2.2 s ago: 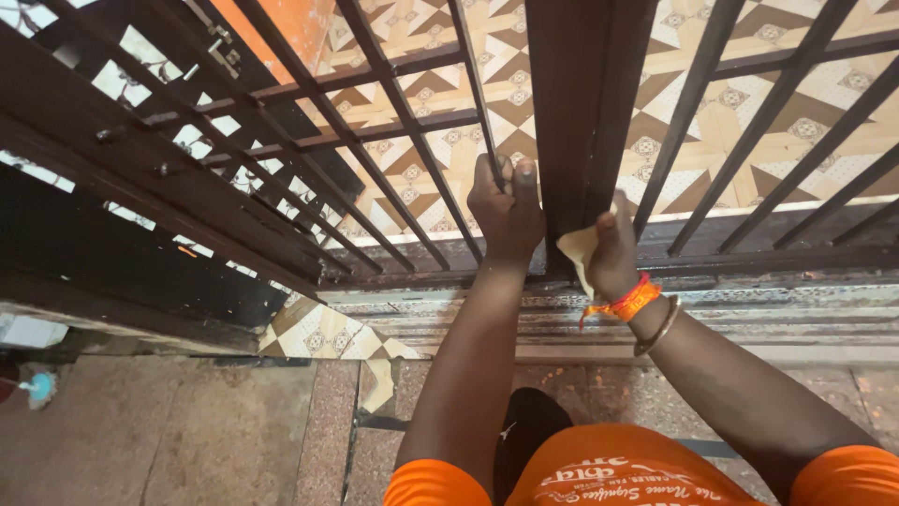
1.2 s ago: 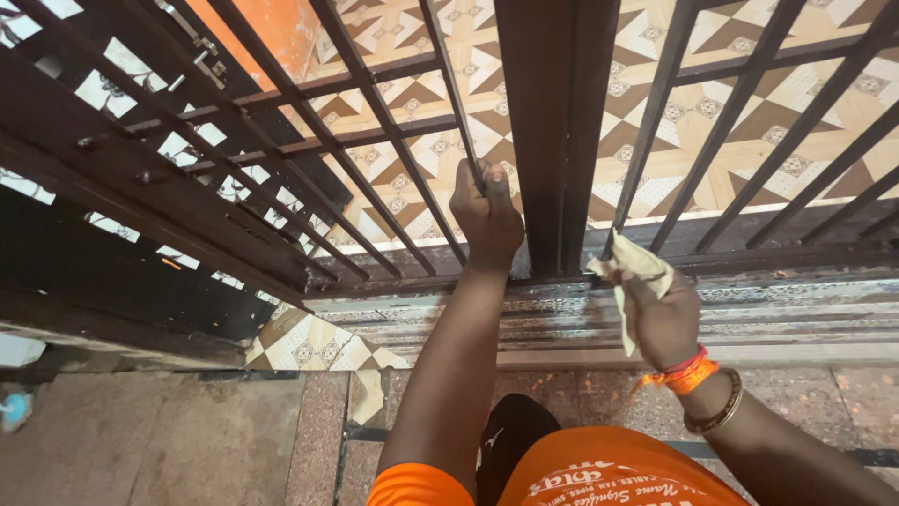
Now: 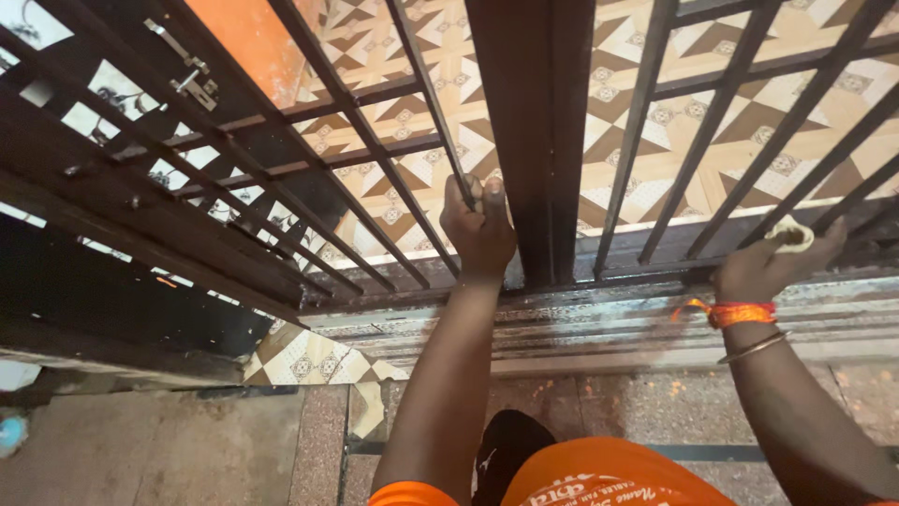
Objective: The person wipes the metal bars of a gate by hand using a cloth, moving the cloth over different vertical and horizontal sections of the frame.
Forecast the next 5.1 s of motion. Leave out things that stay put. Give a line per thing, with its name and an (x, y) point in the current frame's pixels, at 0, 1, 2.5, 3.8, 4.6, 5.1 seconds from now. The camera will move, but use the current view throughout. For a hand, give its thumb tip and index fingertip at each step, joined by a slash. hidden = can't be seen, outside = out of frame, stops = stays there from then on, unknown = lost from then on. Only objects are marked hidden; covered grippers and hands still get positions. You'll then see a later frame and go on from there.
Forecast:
small cream cloth: (789, 235) (728, 232) (637, 172) hidden (546, 202) (542, 230)
left hand: (493, 180)/(483, 198) (497, 179)/(489, 196) (500, 186)/(492, 201) (506, 185)/(493, 199) (499, 197)/(491, 199) (497, 203)/(491, 199)
right hand: (796, 242)/(836, 225) (716, 225)/(752, 196) (608, 158)/(615, 150) (602, 268)/(605, 266) (538, 193)/(597, 154) (522, 219)/(577, 174)

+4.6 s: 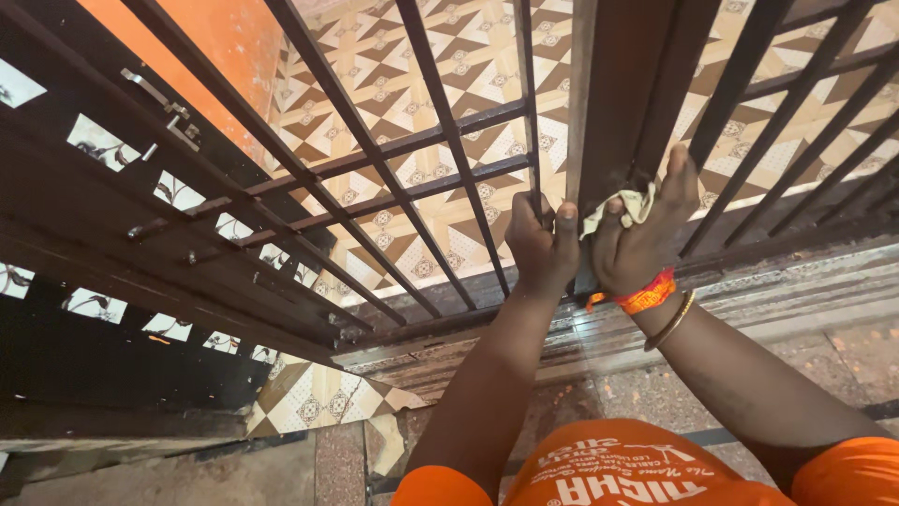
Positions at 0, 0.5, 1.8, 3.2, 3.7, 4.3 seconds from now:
small cream cloth: (627, 205) (617, 233) (629, 216) (584, 201) (601, 213) (627, 214)
left hand: (572, 205)/(550, 208) (570, 211)/(548, 209) (583, 218)/(549, 209) (571, 228)/(552, 206) (573, 222)/(555, 211) (580, 227)/(552, 218)
right hand: (615, 198)/(680, 154) (598, 224)/(645, 175) (614, 207)/(617, 170) (581, 208)/(654, 152) (560, 215)/(686, 164) (594, 215)/(622, 191)

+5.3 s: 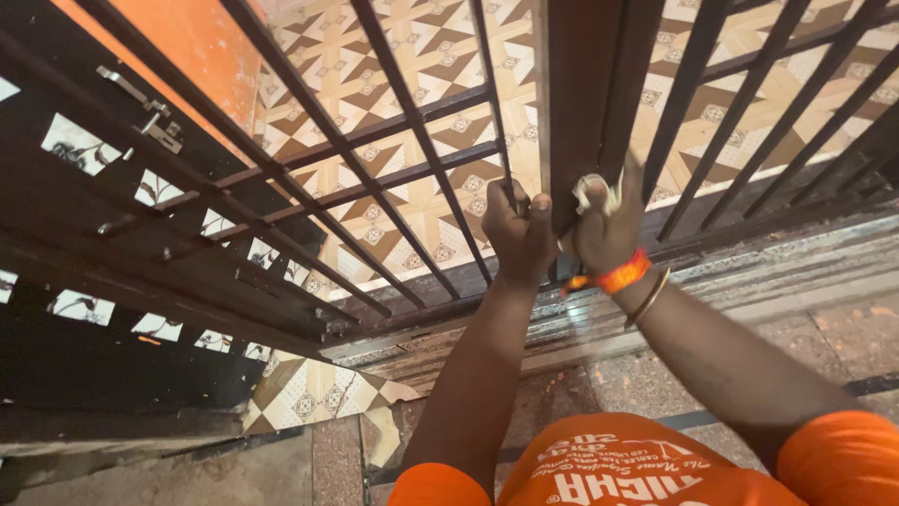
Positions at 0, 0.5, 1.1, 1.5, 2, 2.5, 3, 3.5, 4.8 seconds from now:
small cream cloth: (596, 194) (603, 160) (607, 161) (590, 247) (610, 106) (599, 238) (596, 231) (592, 221) (600, 270)
left hand: (547, 196)/(526, 199) (545, 196)/(524, 196) (548, 194)/(525, 196) (547, 193)/(523, 200) (543, 192)/(523, 198) (551, 196)/(526, 196) (550, 203)/(524, 201) (549, 210)/(523, 206) (553, 307)/(553, 286)
right hand: (596, 187)/(613, 144) (607, 140)/(600, 122) (612, 146)/(596, 134) (590, 236)/(580, 218) (610, 84)/(607, 69) (592, 224)/(575, 210) (575, 216)/(578, 191) (542, 223)/(624, 160) (588, 258)/(600, 245)

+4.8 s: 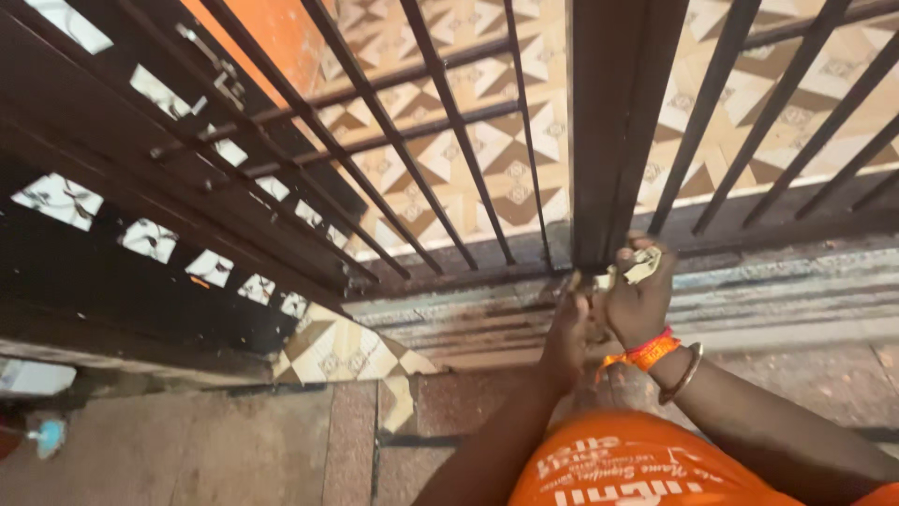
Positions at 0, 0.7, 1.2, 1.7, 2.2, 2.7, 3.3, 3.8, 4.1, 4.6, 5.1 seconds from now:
small cream cloth: (634, 267) (524, 236) (558, 212) (562, 181) (565, 198) (573, 230) (562, 230) (560, 230) (556, 174) (552, 209) (559, 230)
left hand: (579, 298)/(584, 280) (534, 233)/(513, 216) (546, 201)/(544, 188) (527, 163)/(545, 164) (579, 182)/(572, 188) (581, 210)/(574, 215) (572, 207)/(569, 224) (571, 206)/(566, 220) (569, 154)/(553, 162) (566, 182)/(563, 204) (567, 202)/(570, 216)
right hand: (623, 253)/(636, 242) (862, 198)/(827, 202) (801, 153)/(753, 165) (811, 171)/(764, 191) (764, 180)/(755, 196) (771, 197)/(765, 202) (778, 200)/(774, 200) (767, 196)/(769, 205) (773, 202)/(768, 202) (773, 193)/(769, 198) (771, 188)/(768, 197)

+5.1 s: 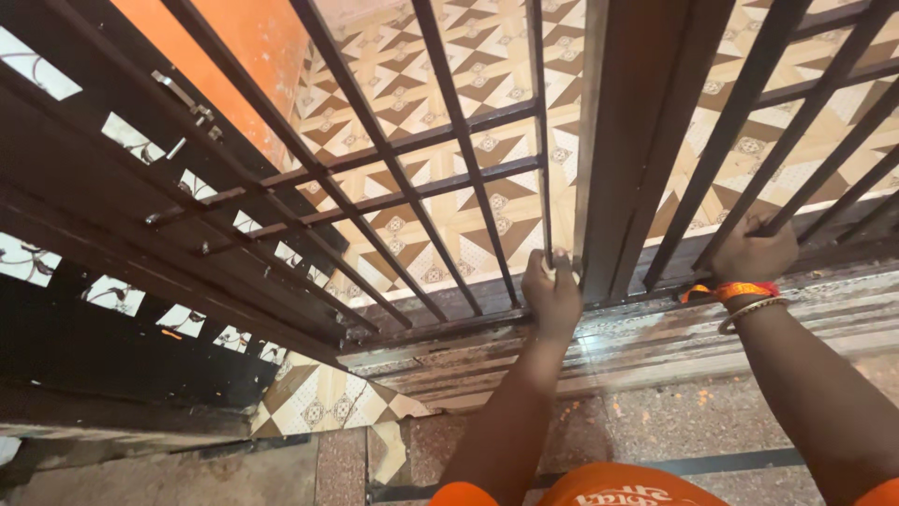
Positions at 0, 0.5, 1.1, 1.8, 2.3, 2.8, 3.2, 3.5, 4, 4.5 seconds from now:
small cream cloth: (553, 270) (548, 241) (552, 224) (555, 232) (556, 231) (551, 241) (554, 264) (552, 217) (550, 234) (554, 257)
left hand: (561, 243)/(563, 255) (561, 217)/(560, 233) (560, 196)/(566, 208) (560, 208)/(565, 217) (568, 205)/(565, 220) (566, 219)/(562, 228) (567, 241)/(564, 246) (565, 197)/(563, 208) (561, 210)/(559, 219) (565, 233)/(560, 240)

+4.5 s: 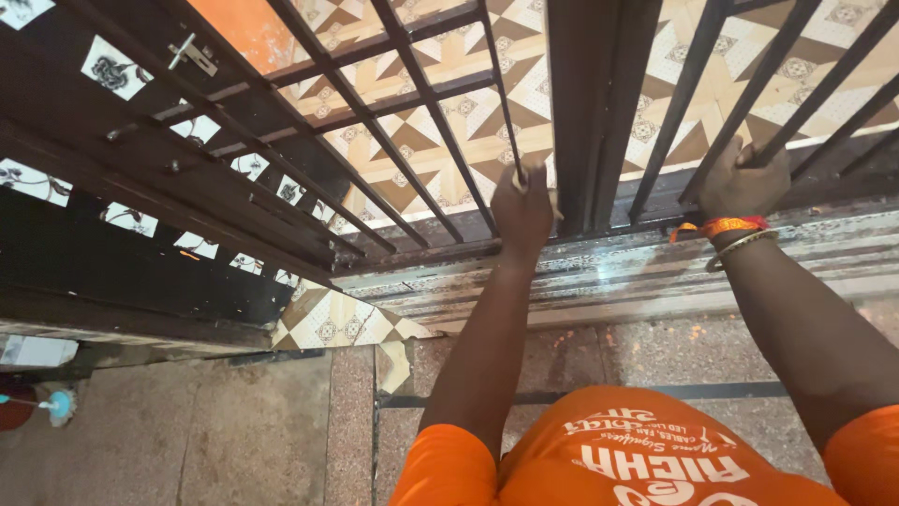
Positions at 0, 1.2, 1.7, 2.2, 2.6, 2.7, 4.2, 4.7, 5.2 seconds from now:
small cream cloth: (525, 184) (524, 191) (523, 182) (514, 144) (509, 146) (505, 130) (516, 178) (515, 170) (504, 131)
left hand: (537, 157)/(535, 166) (537, 164)/(534, 170) (534, 157)/(529, 167) (529, 118)/(527, 123) (535, 121)/(529, 141) (531, 110)/(526, 133) (538, 152)/(538, 172) (539, 148)/(530, 167) (535, 110)/(531, 128)

